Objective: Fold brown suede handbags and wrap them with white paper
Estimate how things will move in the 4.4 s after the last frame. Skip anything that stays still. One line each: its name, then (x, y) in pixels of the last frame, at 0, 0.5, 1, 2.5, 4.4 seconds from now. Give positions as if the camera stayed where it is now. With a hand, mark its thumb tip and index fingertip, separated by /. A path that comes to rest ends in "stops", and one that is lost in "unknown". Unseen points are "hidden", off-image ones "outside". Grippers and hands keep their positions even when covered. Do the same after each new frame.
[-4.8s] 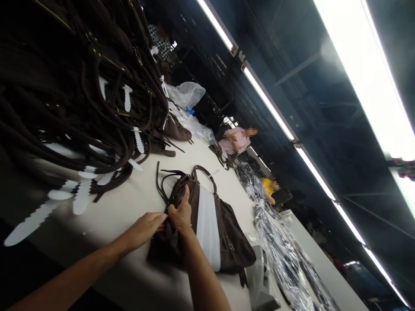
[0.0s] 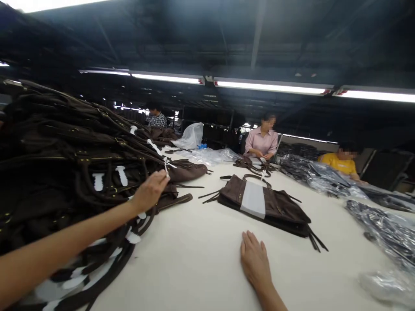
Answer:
left hand: (161, 186)/(170, 180) (146, 165)/(149, 156) (145, 164)/(141, 160) unknown

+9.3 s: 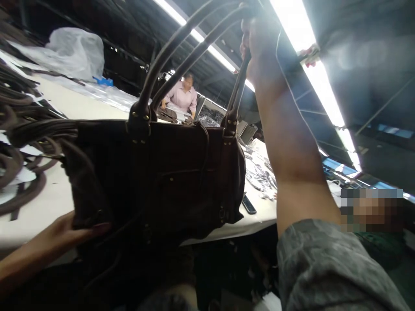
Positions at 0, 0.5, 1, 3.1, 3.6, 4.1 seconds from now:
brown suede handbag: (159, 181) (79, 97) (122, 199) (165, 214) (169, 217) (169, 206)
right hand: (249, 19)/(242, 15) (229, 38)/(225, 61) (191, 168)/(193, 168) (221, 203)/(218, 197) (215, 194)/(209, 186) (203, 167)/(199, 166)

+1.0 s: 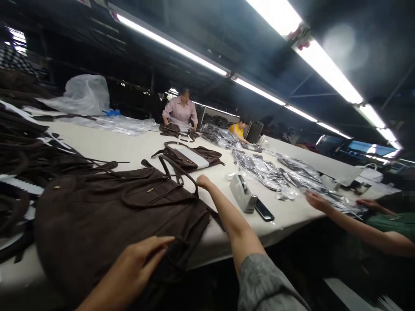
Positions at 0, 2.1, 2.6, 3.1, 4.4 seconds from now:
brown suede handbag: (120, 225) (169, 234) (172, 237) (172, 224) (158, 253)
right hand: (193, 179)/(195, 178) (229, 213)/(226, 206) (220, 204)/(213, 196) (205, 176)/(200, 175) (193, 203)/(188, 201)

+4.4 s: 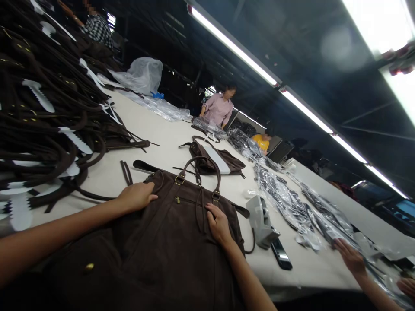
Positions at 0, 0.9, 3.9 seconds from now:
brown suede handbag: (162, 255) (163, 243) (183, 202)
left hand: (160, 195)/(150, 193) (152, 186)/(156, 190) unknown

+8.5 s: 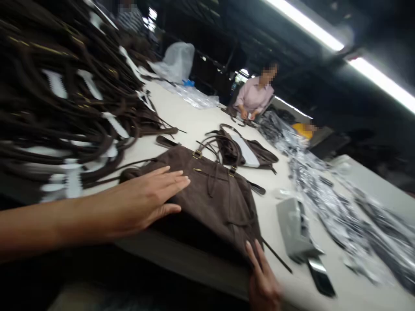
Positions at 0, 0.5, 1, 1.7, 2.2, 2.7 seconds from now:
brown suede handbag: (201, 200) (191, 192) (203, 186) (202, 188) (206, 192) (217, 196)
left hand: (177, 210)/(194, 186) (216, 249)/(241, 235) (207, 243)/(229, 233) (209, 245)/(230, 233) (205, 246)/(226, 236) (245, 203)/(236, 212)
right hand: (262, 273)/(252, 248) (262, 273)/(249, 245) (254, 223)/(249, 199) (246, 192)/(253, 197) unknown

